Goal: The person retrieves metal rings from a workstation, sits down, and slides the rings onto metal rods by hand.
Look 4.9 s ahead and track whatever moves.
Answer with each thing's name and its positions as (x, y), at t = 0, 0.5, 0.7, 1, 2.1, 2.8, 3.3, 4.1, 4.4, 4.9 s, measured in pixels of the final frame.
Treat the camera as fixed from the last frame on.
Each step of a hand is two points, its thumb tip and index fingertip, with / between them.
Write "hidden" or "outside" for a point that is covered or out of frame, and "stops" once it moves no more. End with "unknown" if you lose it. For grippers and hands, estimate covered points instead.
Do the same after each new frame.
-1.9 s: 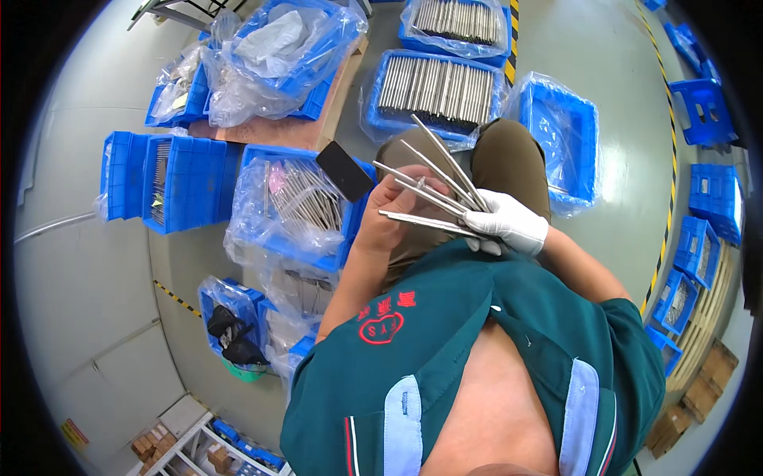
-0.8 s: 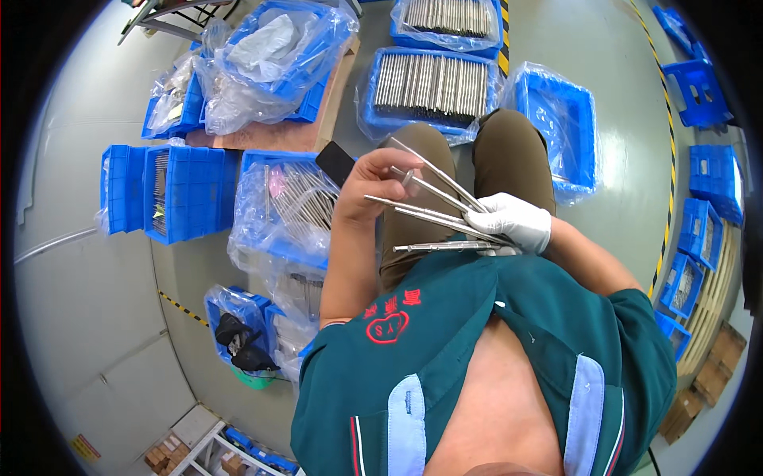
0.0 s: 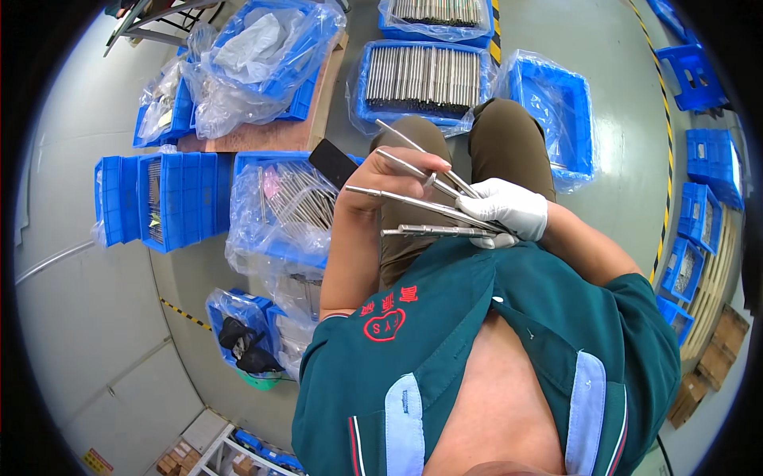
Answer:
small metal ring: (430, 180) (389, 133) (366, 119) (374, 122) (361, 91) hidden hidden (384, 96) (399, 104) (409, 112)
bunch of about six steel rods: (435, 205) (446, 191) (442, 200) (440, 194) (473, 130) (485, 128) (464, 162) (490, 118) (494, 114) (486, 120)
left hand: (415, 194)/(440, 167) (385, 142)/(401, 127) (349, 125)/(374, 110) (361, 130)/(389, 113) (348, 96)/(373, 89) (459, 134)/(477, 139) (429, 108)/(422, 113) (376, 94)/(394, 101) (384, 105)/(407, 106) (399, 114)/(413, 103)
right hand: (459, 199)/(464, 224) (468, 187)/(472, 219) (465, 201)/(470, 226) (466, 199)/(471, 225) (497, 159)/(483, 183) (466, 117)/(476, 93) (499, 162)/(481, 190) (505, 150)/(502, 160) (504, 153)/(506, 158) (508, 156)/(509, 150)

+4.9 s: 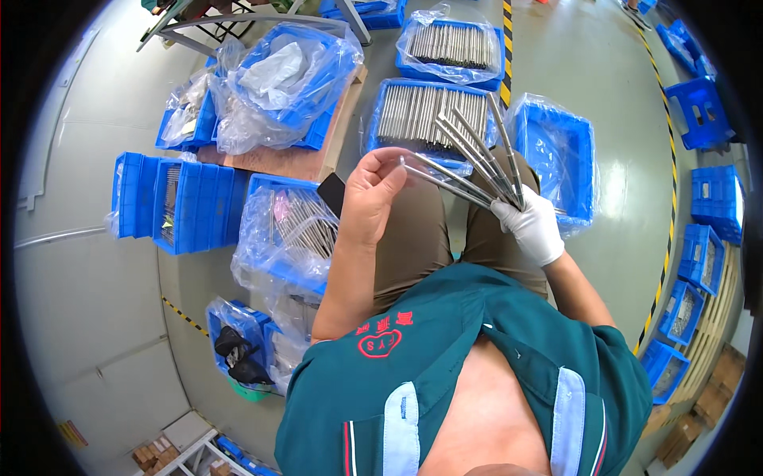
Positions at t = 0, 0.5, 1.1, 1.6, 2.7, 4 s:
small metal ring: (402, 161) (410, 173) (372, 163) (436, 199) (390, 172) (390, 173)
bunch of about six steel rods: (477, 169) (477, 171) (476, 184) (460, 190) (453, 205) (449, 215)
left hand: (392, 163)/(407, 152) (408, 178)/(420, 160) (364, 170)/(377, 154) (426, 210)/(437, 183) (384, 184)/(397, 159) (378, 181)/(398, 161)
right hand: (495, 205)/(497, 198) (492, 202)/(494, 197) (491, 213)/(494, 211) (477, 221)/(478, 222) (481, 232)/(487, 242) (476, 242)/(485, 254)

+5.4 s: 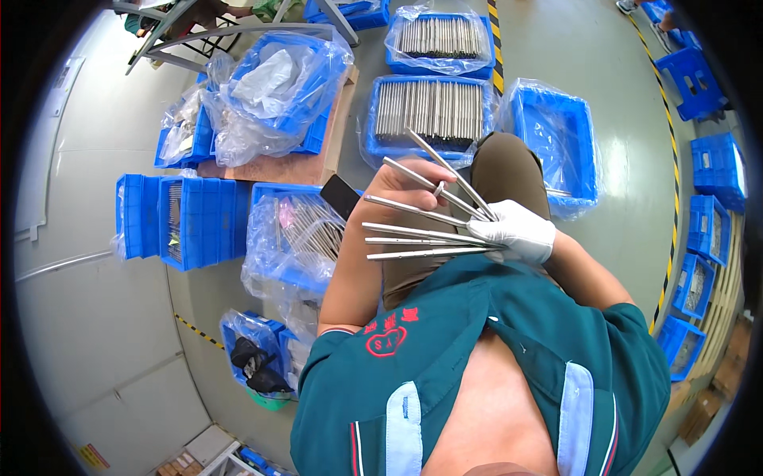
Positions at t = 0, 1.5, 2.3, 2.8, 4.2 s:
small metal ring: (440, 189) (434, 110) (426, 93) (418, 95) (457, 112)
bunch of about six steel rods: (439, 218) (460, 189) (558, 186) (544, 200) hidden
left hand: (436, 202)/(449, 176) (411, 100)/(443, 98) (417, 85)/(430, 89) (407, 86)/(422, 93) (452, 110)/(463, 114)
right hand: (469, 226)/(483, 246) (501, 225)/(503, 225) (573, 183)/(574, 185) (549, 190)/(547, 191) (442, 119)/(456, 119)

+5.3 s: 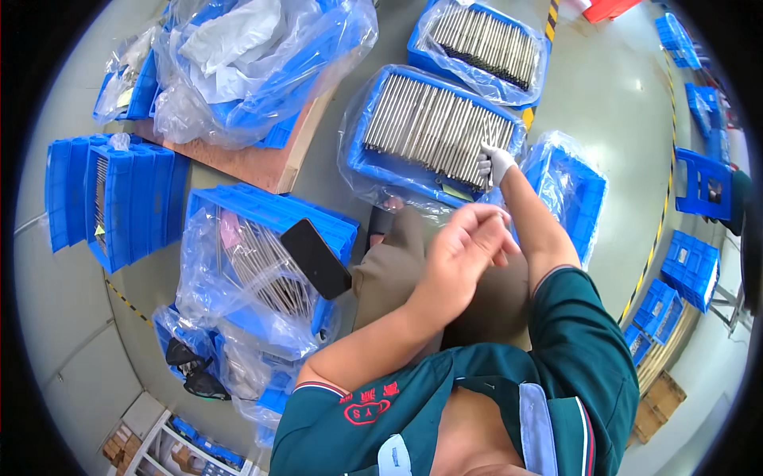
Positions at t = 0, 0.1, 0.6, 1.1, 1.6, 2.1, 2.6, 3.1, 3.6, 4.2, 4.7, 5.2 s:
small metal ring: hidden hidden (482, 215) (450, 292) (464, 331) (396, 335) (456, 341) (463, 359) (457, 374) (467, 392) (411, 359) (436, 380)
bunch of four steel rods: (489, 151) (486, 152) (548, 211) (519, 290) (516, 307) (515, 321) (496, 337) (498, 334) (490, 344) (475, 353) (484, 344) (468, 372)
left hand: (494, 222)/(507, 219) (470, 196)/(484, 197) (465, 205)/(494, 208) (429, 309)/(457, 274) (457, 347)/(470, 311) (417, 360)/(432, 306) (441, 366)/(465, 315) (459, 378)/(466, 336) (453, 391)/(460, 356) (460, 414)/(468, 369) (413, 382)/(420, 342) (422, 405)/(443, 355)
right hand: (479, 145)/(480, 151) (490, 136)/(487, 146) (516, 257)/(499, 240) (524, 327)/(519, 332) (524, 343)/(524, 334) (524, 354)/(521, 358) (513, 367)/(509, 367) (511, 364)/(517, 361) (505, 371)/(514, 366) (493, 377)/(500, 371) (499, 371)/(504, 364) (495, 391)/(495, 392)

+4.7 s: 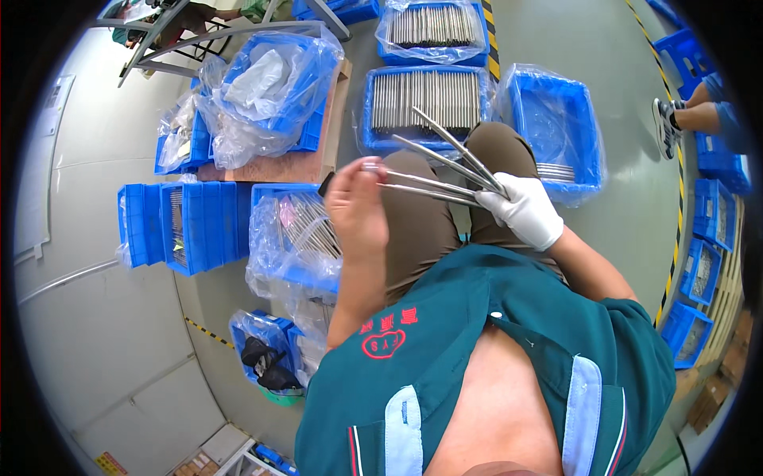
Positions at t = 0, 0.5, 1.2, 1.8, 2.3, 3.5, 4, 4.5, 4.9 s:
small metal ring: (371, 165) (381, 162) (403, 189) (362, 152) (420, 174) hidden hidden (393, 136) (399, 148)
bunch of four steel rods: (449, 174) (445, 199) (437, 212) (438, 213) (428, 215) (491, 148) (456, 183) (475, 149) (470, 153)
left hand: (374, 178)/(380, 161) (369, 174)/(386, 151) (404, 208)/(409, 176) (350, 167)/(364, 142) (413, 187)/(423, 160) (427, 145)/(442, 157) (445, 121)/(443, 123) (380, 136)/(398, 134) (389, 153)/(406, 141)
right hand: (477, 197)/(489, 200) (477, 212)/(492, 230) (469, 219)/(492, 239) (470, 225)/(491, 242) (466, 227)/(485, 244) (544, 94)/(527, 99) (491, 211)/(488, 233) (499, 181)/(503, 191) (502, 184)/(509, 186)

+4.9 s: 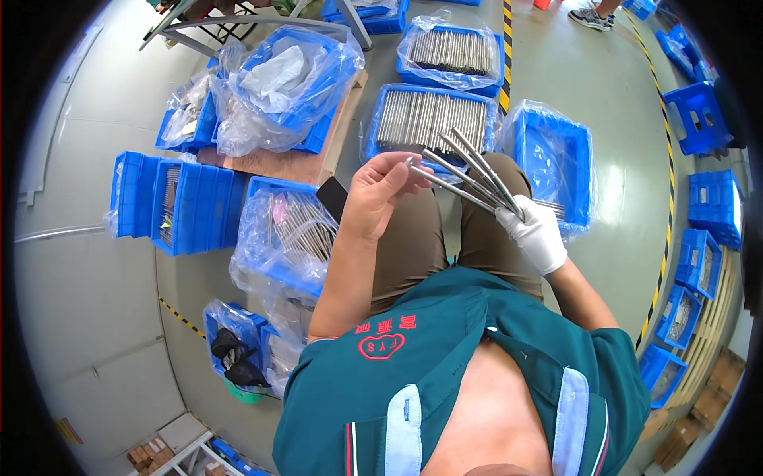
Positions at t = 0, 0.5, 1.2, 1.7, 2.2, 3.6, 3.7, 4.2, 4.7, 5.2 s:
small metal ring: (409, 163) (443, 186) (404, 172) (373, 162) (394, 165) (404, 166) (409, 167) (403, 154) (485, 130) (451, 99)
bunch of four steel rods: (473, 178) (468, 173) (459, 195) (457, 200) (447, 213) (441, 229) (440, 230) (439, 223) (493, 197) (556, 177)
left hand: (400, 166)/(416, 158) (434, 194)/(438, 175) (398, 185)/(408, 160) (379, 179)/(394, 153) (385, 174)/(400, 153) (391, 174)/(406, 152) (399, 179)/(413, 156) (399, 164)/(415, 147) (465, 119)/(490, 130) (442, 92)/(456, 99)
right hand: (498, 212)/(505, 215) (490, 202)/(495, 205) (486, 220)/(496, 235) (481, 224)/(487, 237) (476, 233)/(481, 245) (469, 249)/(485, 261) (469, 248)/(485, 262) (471, 243)/(479, 261) (506, 240)/(513, 246) (552, 187)/(558, 186)

